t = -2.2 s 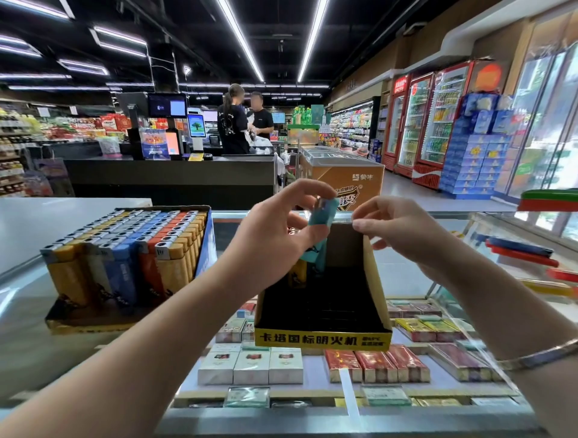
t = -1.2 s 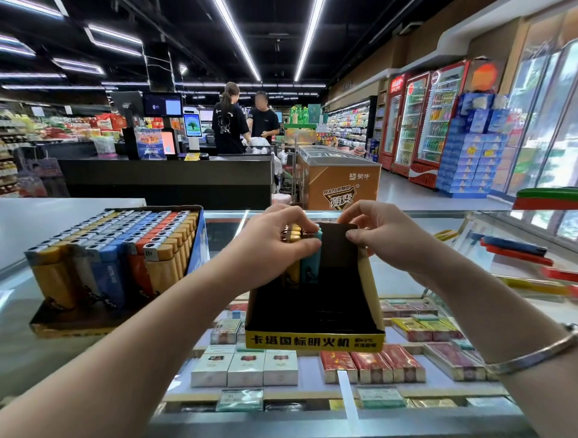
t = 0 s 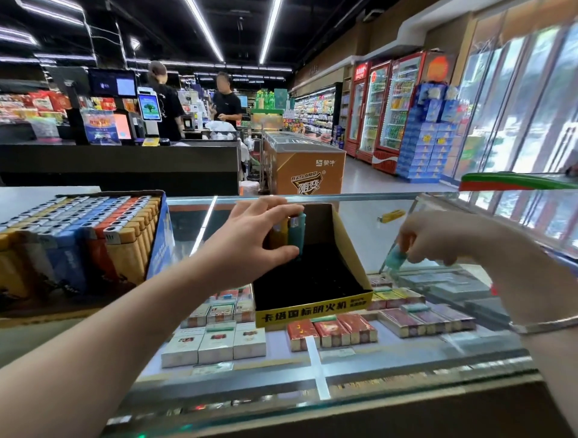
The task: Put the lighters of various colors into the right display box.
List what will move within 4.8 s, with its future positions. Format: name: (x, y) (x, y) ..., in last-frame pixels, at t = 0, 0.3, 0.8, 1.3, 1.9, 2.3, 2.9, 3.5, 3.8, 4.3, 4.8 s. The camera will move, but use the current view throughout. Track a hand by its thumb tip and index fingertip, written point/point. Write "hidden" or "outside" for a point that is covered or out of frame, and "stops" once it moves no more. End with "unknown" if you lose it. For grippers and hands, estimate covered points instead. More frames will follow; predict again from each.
teal lighter: (395, 258) (396, 259) (436, 230) (435, 242) (425, 225) (420, 216) (407, 221) (359, 182) (333, 207) (325, 209) (355, 198)
yellow lighter: hidden hidden (438, 246) (426, 247) (422, 213) (417, 221) (402, 229) (350, 146) (328, 155) (308, 162) (337, 158)
blue lighter: (449, 221) (449, 221) (446, 220) (443, 220) hidden hidden hidden (347, 194) (316, 207) (300, 203) (338, 197)
red lighter: (452, 229) (452, 229) hidden hidden hidden hidden (448, 245) (337, 177) (304, 195) (284, 195) (246, 221)
left hand: (301, 248)/(308, 203) (311, 248)/(317, 206) (312, 246)/(316, 205) (312, 246)/(318, 206) (305, 235)/(319, 201) (309, 235)/(322, 206) (303, 237)/(321, 207) (260, 255)/(301, 217) (267, 253)/(291, 209) (282, 205)/(282, 187) (249, 194)/(256, 183)
right hand: (410, 256)/(404, 255) (417, 260)/(376, 245) (447, 237)/(442, 238) (449, 248)/(439, 247) (429, 222)/(433, 226) (427, 222)/(423, 220) (414, 234)/(404, 217) (325, 179)/(327, 155) (292, 189)/(299, 172) (293, 172)/(291, 184) (318, 187)/(321, 171)

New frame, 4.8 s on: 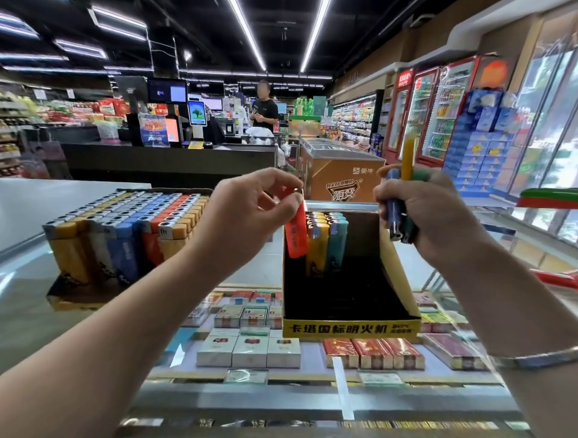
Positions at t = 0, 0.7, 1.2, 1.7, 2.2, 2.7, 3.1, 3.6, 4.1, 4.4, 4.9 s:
teal lighter: (413, 208) (405, 213) (410, 213) (404, 197) (401, 195) (401, 217) (387, 220) (394, 222) (398, 225) stops
yellow lighter: (407, 161) (397, 166) (406, 169) (389, 176) (386, 176) (413, 155) (390, 164) (391, 166) (381, 190) stops
blue lighter: (394, 206) (388, 212) (395, 212) (386, 220) (385, 220) (380, 201) (355, 211) (347, 200) (367, 224) (360, 229) (360, 232)
red lighter: (295, 225) (297, 245) (296, 241) (295, 237) (295, 237) (295, 239) (296, 249) stops
left hand: (300, 197)/(308, 186) (312, 223)/(296, 220) (325, 214)/(302, 210) (300, 221)/(312, 203) (298, 220)/(310, 212) (303, 223)/(313, 214) (340, 228)/(356, 190) (349, 216)/(342, 192) (390, 207)/(364, 201) (365, 210)/(364, 202) (356, 212)/(359, 208)
right hand: (371, 193)/(375, 176) (364, 196)/(368, 185) (378, 195)/(383, 185) (369, 198)/(369, 188) (366, 196)/(368, 188) (369, 169)/(370, 171) (353, 170)/(350, 187) (360, 170)/(355, 191) (359, 209)/(365, 213) (360, 214)/(367, 213) (356, 209)/(362, 210)

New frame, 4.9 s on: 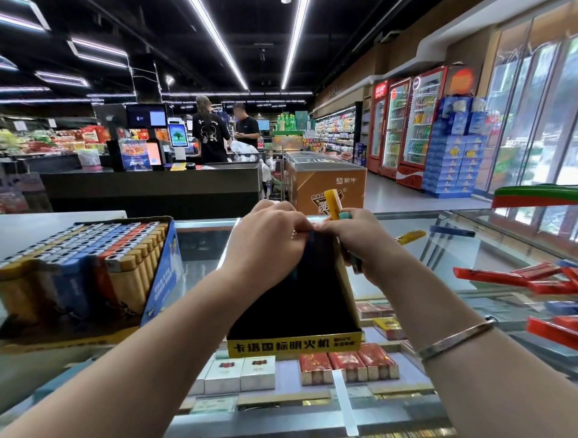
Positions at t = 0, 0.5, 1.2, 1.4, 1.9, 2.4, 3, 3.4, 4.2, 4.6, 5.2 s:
cardboard display box with yellow front: (300, 302) (299, 300) (291, 300) (291, 300) (291, 300) (298, 296) (301, 295) (304, 295) (307, 294) (352, 277) (352, 277)
teal lighter: (350, 242) (359, 234) (336, 213) (362, 217) (362, 228) (359, 229) (358, 230) (357, 228) (356, 228) (344, 219) (298, 227)
yellow lighter: (333, 205) (343, 196) (315, 224) (302, 216) (279, 237) (268, 275) (279, 266) (281, 270) (280, 270) (325, 250) (325, 250)
blue lighter: (312, 248) (292, 254) stops
left hand: (309, 229)/(313, 225) (320, 253)/(318, 210) (298, 236)/(301, 211) (285, 238)/(303, 193) (269, 240)/(266, 228) (263, 282)/(270, 268) (274, 261)/(263, 248) (288, 265)/(271, 239) (284, 257)/(271, 244) (304, 238)/(298, 225) (274, 208)/(280, 187)
right hand: (312, 225)/(318, 226) (319, 218)/(325, 214) (310, 240)/(299, 213) (333, 221)/(321, 195) (337, 227)/(325, 215) (332, 228)/(319, 217) (330, 228)/(317, 218) (328, 229)/(316, 219) (328, 228)/(316, 219) (343, 163)/(313, 213) (313, 193)/(302, 219)

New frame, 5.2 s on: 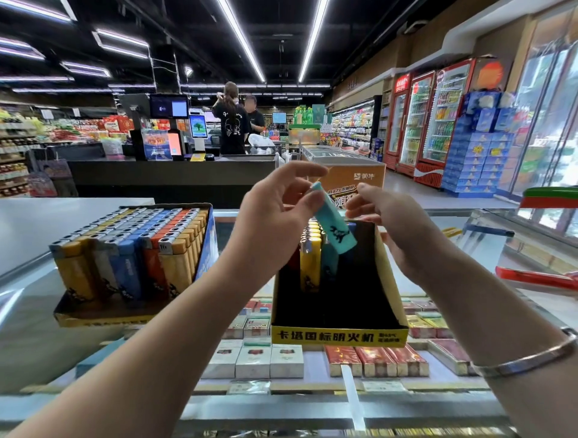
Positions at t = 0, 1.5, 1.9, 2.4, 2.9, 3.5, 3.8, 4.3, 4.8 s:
teal lighter: (332, 219) (348, 259) stops
yellow lighter: hidden hidden hidden (445, 218) (470, 224) (508, 234) (512, 256) (446, 159) hidden
blue lighter: (490, 230) (490, 230) (490, 230) hidden hidden (517, 243) (489, 229) (434, 203) (379, 215)
red lighter: (533, 277) (533, 277) (533, 277) (533, 277) (533, 277) (533, 277) (545, 283) (413, 183) (356, 193)
left hand: (324, 197)/(333, 176) (353, 267)/(373, 224) (356, 257)/(374, 220) (373, 242)/(389, 212) (380, 240)/(396, 210) (375, 249)/(391, 218) (374, 257)/(388, 223) (347, 268)/(365, 236) (361, 226)/(357, 189)
right hand: (357, 184)/(345, 210) (418, 225)/(421, 223) (421, 232)/(435, 234) (457, 221)/(453, 215) (476, 230)/(471, 232) (536, 260)/(516, 253) (531, 288)/(520, 271) (397, 176)/(392, 164) (354, 169)/(361, 184)

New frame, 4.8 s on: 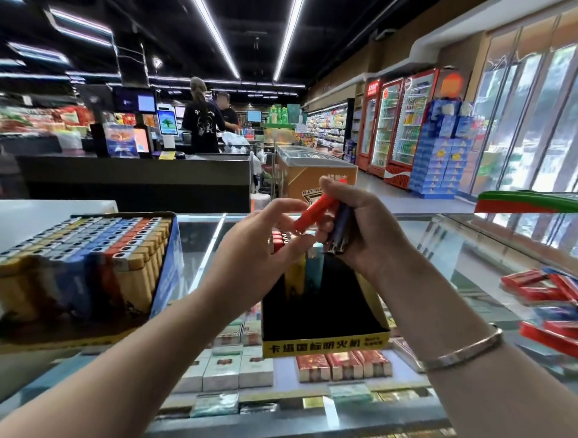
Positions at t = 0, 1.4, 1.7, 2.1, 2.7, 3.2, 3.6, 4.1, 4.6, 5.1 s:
cardboard display box with yellow front: (323, 303) (323, 295) (319, 301) (319, 301) (319, 301) (310, 303) (282, 315) (287, 318) (281, 315) (281, 315)
yellow lighter: hidden (353, 211) (378, 184) (353, 215) (352, 217) (362, 236) (343, 240) (344, 241) (350, 231) (328, 212)
blue lighter: (340, 228) (347, 220) (363, 232) (328, 224) (300, 203) (298, 220) (301, 250) (300, 264) stops
red lighter: (317, 209) (271, 273) (270, 274) (267, 275) stops
left hand: (323, 240)/(320, 203) (286, 255)/(286, 254) (291, 254)/(289, 249) (336, 268)/(326, 221) (289, 219)/(293, 198) (289, 210)/(286, 193) (305, 234)/(321, 212) (308, 253)/(315, 238) (309, 257)/(314, 233) (317, 239)/(314, 221)
right hand: (318, 182)/(325, 196) (331, 223)/(340, 230) (340, 174)/(348, 199) (332, 171)/(323, 200) (336, 163)/(328, 190) (327, 236)/(326, 238) (307, 241)/(305, 245) (305, 235)/(300, 241) (323, 189)/(313, 222) (342, 157)/(304, 199)

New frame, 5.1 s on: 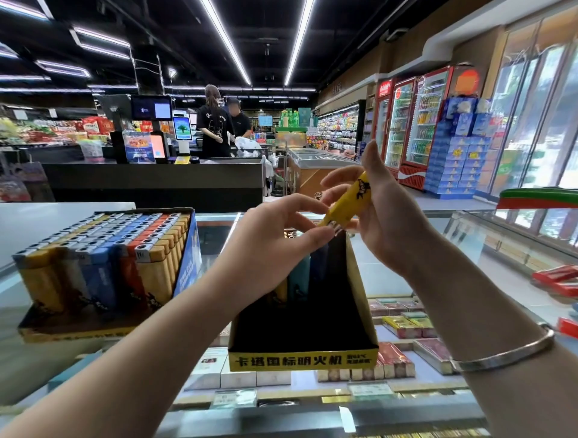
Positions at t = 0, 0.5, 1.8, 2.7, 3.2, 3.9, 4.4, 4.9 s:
cardboard display box with yellow front: (303, 310) (303, 310) (324, 292) (325, 293) (342, 285) (423, 299) stops
yellow lighter: (350, 202) (283, 196) (302, 266) (298, 272) (314, 266) (391, 271) stops
left hand: (339, 229)/(335, 211) (260, 171)/(274, 167) (307, 249)/(318, 236) (310, 253)/(322, 242) (323, 266)/(321, 225) (399, 294)/(384, 225) (403, 295)/(391, 226) (402, 297)/(390, 226)
right hand: (363, 146)/(323, 190) (327, 171)/(297, 204) (335, 256)/(321, 231) (335, 258)/(320, 233) (343, 247)/(325, 221) outside/(557, 311) outside outside

